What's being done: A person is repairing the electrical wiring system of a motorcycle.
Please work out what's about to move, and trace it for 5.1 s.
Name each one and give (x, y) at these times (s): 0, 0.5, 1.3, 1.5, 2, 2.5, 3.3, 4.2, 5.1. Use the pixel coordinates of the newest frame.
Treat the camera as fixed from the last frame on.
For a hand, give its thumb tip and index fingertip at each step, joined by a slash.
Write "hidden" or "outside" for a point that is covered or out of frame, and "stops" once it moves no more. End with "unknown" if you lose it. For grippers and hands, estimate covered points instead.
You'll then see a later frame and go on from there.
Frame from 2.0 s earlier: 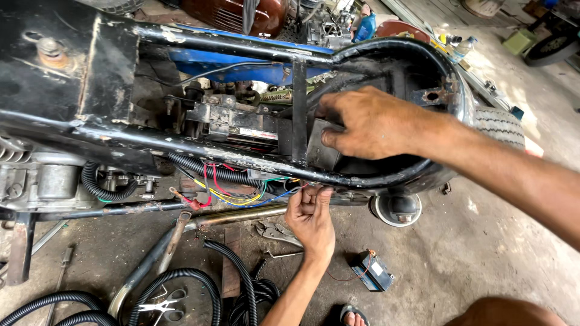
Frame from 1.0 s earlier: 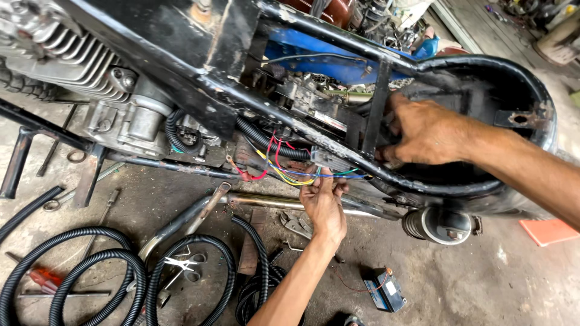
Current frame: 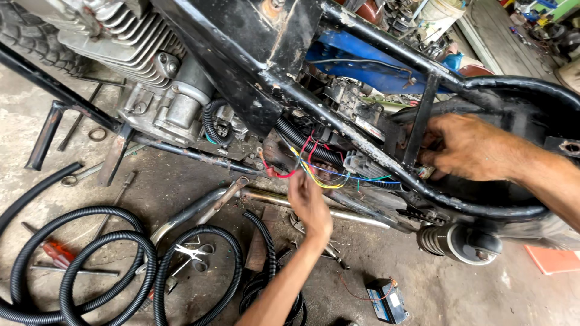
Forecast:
long green wire: hidden hidden (399, 187) (398, 190) (413, 226) (448, 228) (427, 217) (420, 211) (431, 203)
left hand: (310, 175)/(314, 175) (389, 183)/(384, 179) (391, 195)/(391, 193) (401, 209)/(392, 205) (418, 233)/(412, 214) (442, 217)/(436, 210) (418, 202)/(408, 190) (402, 184)/(400, 184) (407, 187)/(390, 179)
right hand: (425, 158)/(409, 152) (426, 153)/(414, 146) (413, 175)/(417, 169) (423, 170)/(401, 155) (418, 169)/(421, 162) (439, 171)/(417, 174) (421, 177)/(430, 151) (416, 162)/(431, 163) (450, 152)/(463, 155)

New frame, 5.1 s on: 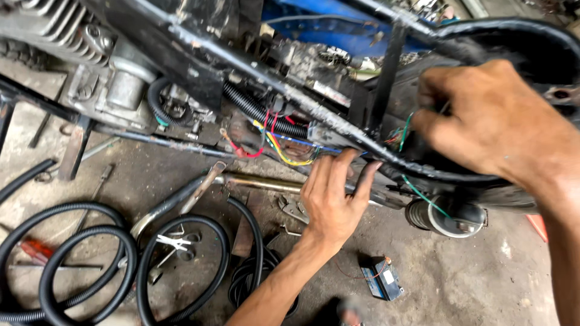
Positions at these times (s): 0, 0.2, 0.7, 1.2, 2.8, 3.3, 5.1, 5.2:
long green wire: (405, 178) (399, 176) (397, 175) (409, 175) (370, 156) (338, 158) (339, 150) (331, 143)
left hand: (377, 162)/(358, 154) (374, 165)/(354, 157) (369, 164)/(346, 159) (372, 173)/(349, 168) (385, 176)/(366, 194) (327, 177)/(314, 184) (330, 156)/(325, 161) (326, 159)/(320, 167)
right hand: (423, 120)/(439, 121) (401, 144)/(406, 119) (402, 113)/(394, 103) (411, 107)/(416, 107) (419, 136)/(395, 126) (395, 118)/(402, 92) (406, 213)/(416, 209) (360, 211)/(364, 191)

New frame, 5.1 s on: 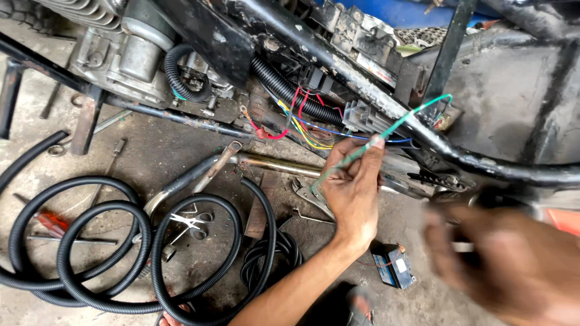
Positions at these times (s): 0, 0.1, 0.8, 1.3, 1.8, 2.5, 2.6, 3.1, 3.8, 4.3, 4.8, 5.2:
long green wire: (385, 134) (379, 126) (375, 143) (380, 143) (374, 144) stops
left hand: (375, 141)/(367, 146) (370, 144)/(362, 152) (369, 147)/(364, 148) (373, 147)/(367, 148) (353, 142)/(358, 149) (343, 136)/(347, 140) (342, 134)/(346, 141) (336, 134)/(341, 142) (325, 126)/(322, 129) (323, 157)/(321, 135) (334, 150)/(328, 142) (343, 150)/(338, 153)
right hand: (453, 207)/(465, 204) (409, 204)/(418, 182) (398, 158)/(400, 160) (408, 164)/(413, 157) (406, 158)/(411, 156) (374, 165)/(367, 146) (376, 167)/(369, 146) (379, 171)/(376, 157) (451, 144)/(468, 95) (401, 158)/(451, 106) (408, 157)/(449, 103) (398, 147)/(443, 95)

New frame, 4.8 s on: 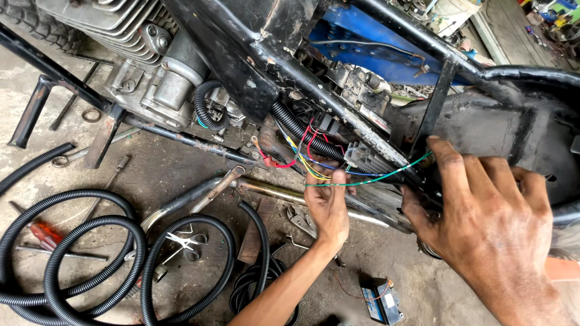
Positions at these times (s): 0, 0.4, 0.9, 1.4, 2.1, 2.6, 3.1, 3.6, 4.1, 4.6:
left hand: (340, 175)/(334, 168) (348, 175)/(342, 177) (367, 186)/(370, 198) (406, 183)/(400, 172) (420, 174)/(416, 170) (394, 193)/(385, 195) (371, 172)/(346, 161) (363, 162)/(350, 153) (353, 163)/(344, 149) (354, 161)/(348, 148)
right hand: (405, 183)/(439, 141) (397, 173)/(434, 134) (472, 179)/(507, 139) (519, 175)/(522, 171) (480, 204)/(477, 195) (466, 216)/(470, 189) (515, 202)/(505, 188) (400, 193)/(451, 125) (359, 172)/(386, 106) (355, 163)/(389, 128)

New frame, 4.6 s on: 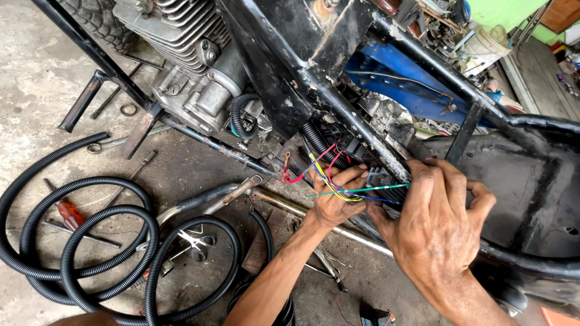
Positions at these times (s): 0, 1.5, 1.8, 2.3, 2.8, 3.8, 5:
right hand: (375, 195)/(413, 166) (382, 207)/(415, 172) (380, 202)/(413, 167) (381, 204)/(405, 166) (379, 200)/(410, 172) (382, 207)/(407, 170) (372, 194)/(404, 169)

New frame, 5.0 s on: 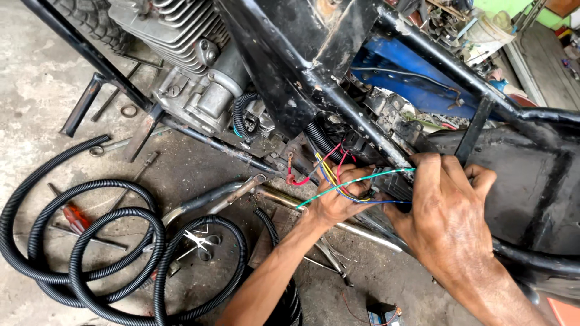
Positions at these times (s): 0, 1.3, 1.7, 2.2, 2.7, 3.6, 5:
multicolored wire bundle with white connector: (340, 187) (341, 194) (341, 193) (346, 195) (351, 193) (349, 200) (342, 210)
left hand: (385, 199)/(368, 185) (347, 177)/(346, 175) (347, 177)/(345, 164) (354, 178)/(348, 177) (382, 190)/(382, 183) (362, 197)/(368, 198) (340, 211)/(351, 207)
right hand: (380, 197)/(413, 172) (378, 203)/(383, 195) (379, 197)/(386, 192) (379, 194)/(386, 193) (380, 199)/(383, 191) (364, 208)/(359, 205) (396, 211)/(382, 218)

